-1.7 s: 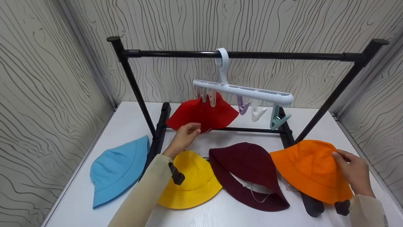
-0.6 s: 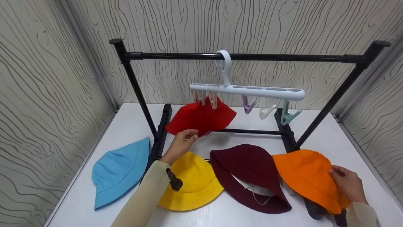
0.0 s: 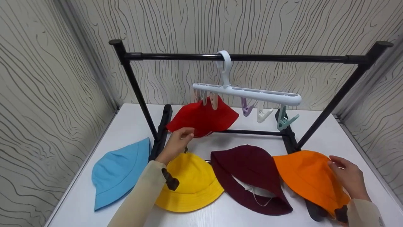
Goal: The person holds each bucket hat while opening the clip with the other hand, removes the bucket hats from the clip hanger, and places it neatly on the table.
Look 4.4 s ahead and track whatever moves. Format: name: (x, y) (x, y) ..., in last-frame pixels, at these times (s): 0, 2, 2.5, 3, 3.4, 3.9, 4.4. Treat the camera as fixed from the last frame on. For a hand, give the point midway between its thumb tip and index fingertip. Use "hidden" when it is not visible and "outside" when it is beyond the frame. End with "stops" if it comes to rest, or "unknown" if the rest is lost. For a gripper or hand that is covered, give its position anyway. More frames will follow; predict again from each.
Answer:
red bucket hat: (203, 118) (203, 118) (203, 118) (211, 116) (211, 117) (213, 117) (224, 122)
white clip hanger: (236, 91) (232, 94) (231, 94) (227, 95) (225, 95) (222, 97) (218, 97)
left hand: (199, 137) (203, 101) (209, 99) (213, 95) (215, 93) (220, 94) (221, 97)
right hand: (334, 164) (252, 114) unknown

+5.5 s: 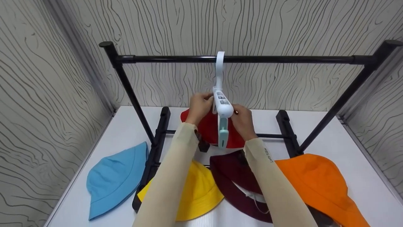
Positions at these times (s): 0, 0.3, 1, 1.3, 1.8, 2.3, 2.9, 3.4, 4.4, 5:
red bucket hat: (213, 128) (213, 129) (216, 130) (217, 131) (220, 130) (231, 126) (237, 124) (240, 124) (262, 125) (286, 131)
left hand: (220, 101) (220, 101) (219, 100) (219, 100) (219, 97) (221, 96) (220, 97) (218, 108) (216, 123) (214, 132)
right hand: (232, 114) (233, 117) (236, 119) (235, 120) (237, 115) (239, 112) (247, 110) (255, 110) (286, 112) (313, 118)

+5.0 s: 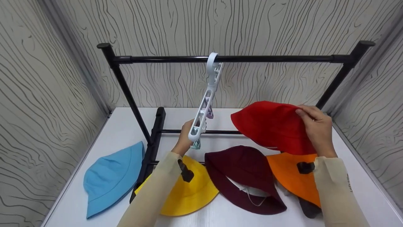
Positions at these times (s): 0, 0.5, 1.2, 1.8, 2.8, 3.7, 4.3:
red bucket hat: (275, 126) (288, 130) (303, 135) (307, 140) (321, 150) (322, 154) (319, 158)
left hand: (208, 129) (207, 133) (205, 135) (203, 135) (202, 140) (200, 142) (195, 144)
right hand: (300, 114) (320, 119) (340, 127) (346, 133) (358, 155) (350, 164) (343, 164)

